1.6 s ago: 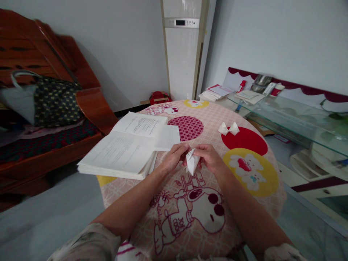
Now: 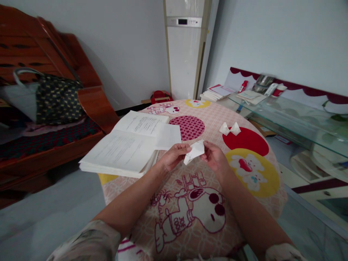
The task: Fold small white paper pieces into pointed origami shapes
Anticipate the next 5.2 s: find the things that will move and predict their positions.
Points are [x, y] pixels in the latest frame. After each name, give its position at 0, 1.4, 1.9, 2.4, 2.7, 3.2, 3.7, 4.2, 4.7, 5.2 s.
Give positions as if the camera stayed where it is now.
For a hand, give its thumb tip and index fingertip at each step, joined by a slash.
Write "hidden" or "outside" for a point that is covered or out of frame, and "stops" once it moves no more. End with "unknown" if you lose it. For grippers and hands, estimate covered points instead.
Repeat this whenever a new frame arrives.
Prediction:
small folded white paper: [195, 151] [193, 159] [195, 161] [196, 161] [197, 162] [196, 165] [196, 164] [194, 165] [190, 157] [189, 152]
left hand: [193, 149]/[189, 153] [193, 151]/[194, 142] [196, 154]/[196, 146] [197, 152]/[192, 150] [196, 153]/[192, 155] [197, 154]/[192, 156] [197, 149]/[192, 153] [197, 149]/[192, 156] [191, 144]/[189, 147] [187, 144]/[186, 143]
right hand: [203, 142]/[203, 147] [195, 152]/[196, 157] [196, 151]/[196, 155] [197, 148]/[198, 154] [196, 151]/[198, 154] [196, 155]/[198, 155] [194, 157]/[197, 156] [196, 154]/[197, 155] [195, 152]/[195, 154] [196, 150]/[195, 145]

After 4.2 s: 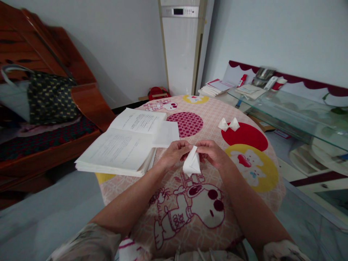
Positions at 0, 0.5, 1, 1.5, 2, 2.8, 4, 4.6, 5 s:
small folded white paper: [192, 162] [188, 154] [187, 149] [190, 144] [190, 146] [186, 150] [189, 141] [191, 148] [191, 149]
left hand: [195, 146]/[190, 153] [189, 141]/[187, 144] [185, 141]/[184, 140] [191, 144]/[189, 137] [188, 141]/[188, 140] [186, 140]/[184, 142] [187, 143]/[183, 141] [193, 146]/[190, 142] [193, 145]/[190, 145]
right hand: [194, 151]/[195, 152] [193, 149]/[194, 151] [194, 147]/[193, 142] [197, 141]/[196, 138] [195, 142]/[197, 141] [192, 145]/[196, 151] [194, 141]/[196, 142] [195, 145]/[196, 147] [194, 146]/[196, 145]

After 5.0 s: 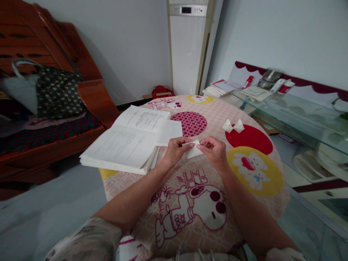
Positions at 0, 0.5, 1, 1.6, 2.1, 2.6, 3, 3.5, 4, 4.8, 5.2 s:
small folded white paper: [195, 149] [196, 151] [196, 152] [194, 151] [189, 149] [187, 147] [192, 151] [196, 152] [198, 151] [193, 150] [197, 143]
left hand: [197, 145]/[194, 145] [197, 146]/[196, 146] [197, 146]/[196, 147] [195, 144]/[193, 147] [190, 140]/[186, 143] [188, 139]/[185, 143] [193, 142]/[189, 146] [196, 146]/[191, 149] [190, 145]/[189, 146] [188, 142]/[187, 146] [190, 140]/[190, 143]
right hand: [198, 146]/[200, 145] [198, 146]/[199, 147] [198, 147]/[198, 148] [195, 147]/[197, 148] [195, 149]/[198, 154] [196, 146]/[198, 151] [198, 143]/[196, 146] [199, 145]/[199, 146] [201, 142]/[203, 147] [197, 147]/[198, 150] [204, 141]/[204, 145]

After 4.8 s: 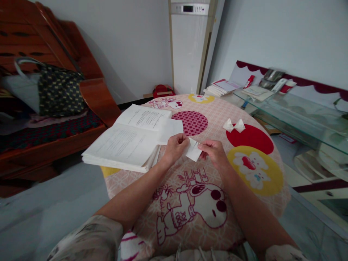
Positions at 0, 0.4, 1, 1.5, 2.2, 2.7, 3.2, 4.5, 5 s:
small folded white paper: [194, 149] [198, 142] [195, 139] [196, 141] [193, 147] [199, 148] [198, 151] [197, 154] [197, 155]
left hand: [189, 141]/[187, 145] [191, 139]/[191, 142] [201, 146]/[198, 148] [193, 138]/[192, 147] [188, 137]/[184, 148] [197, 156]/[200, 156] [196, 156]/[196, 160] [194, 156]/[195, 157] [192, 149]/[190, 153]
right hand: [198, 146]/[199, 149] [205, 140]/[205, 144] [203, 140]/[204, 146] [203, 140]/[205, 147] [199, 152]/[203, 156] [198, 155]/[202, 158] [207, 153]/[200, 151] [201, 155]/[201, 160] [201, 151]/[201, 155]

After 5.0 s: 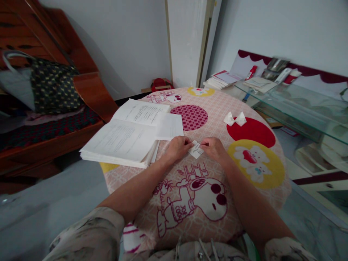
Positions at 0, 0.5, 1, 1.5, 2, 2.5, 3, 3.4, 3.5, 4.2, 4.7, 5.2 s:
left hand: [191, 144]/[190, 148] [189, 145]/[187, 147] [190, 144]/[187, 147] [191, 146]/[195, 147] [192, 150]/[200, 149] [194, 151]/[201, 150] [191, 148]/[200, 150] [186, 143]/[192, 145] [189, 146]/[193, 144] [184, 149]/[194, 143] [187, 148]/[193, 141] [188, 148]/[193, 142]
right hand: [201, 146]/[201, 149] [200, 145]/[201, 148] [200, 144]/[200, 147] [201, 144]/[200, 146] [207, 147]/[207, 149] [207, 148]/[206, 148] [201, 144]/[198, 142] [196, 148]/[196, 146] [195, 148]/[195, 147] [195, 147]/[195, 147] [195, 148]/[194, 147] [204, 147]/[202, 147]

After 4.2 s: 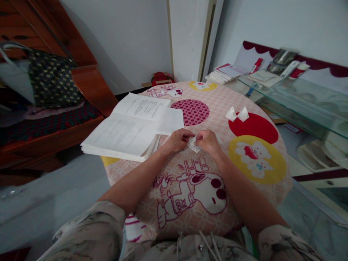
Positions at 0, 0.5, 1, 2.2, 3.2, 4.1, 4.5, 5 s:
small folded white paper: [195, 145] [194, 144] [197, 144] [197, 133] [190, 143] [194, 145] stops
left hand: [184, 144]/[194, 138] [188, 143]/[194, 136] [188, 143]/[194, 137] [196, 132]/[195, 135] [193, 141]/[192, 140] [192, 146]/[188, 150] [190, 145]/[186, 147] [190, 146]/[186, 147]
right hand: [196, 143]/[195, 142] [196, 143]/[195, 142] [205, 142]/[202, 143] [202, 130]/[202, 136] [200, 135]/[197, 134] [200, 147]/[202, 149] stops

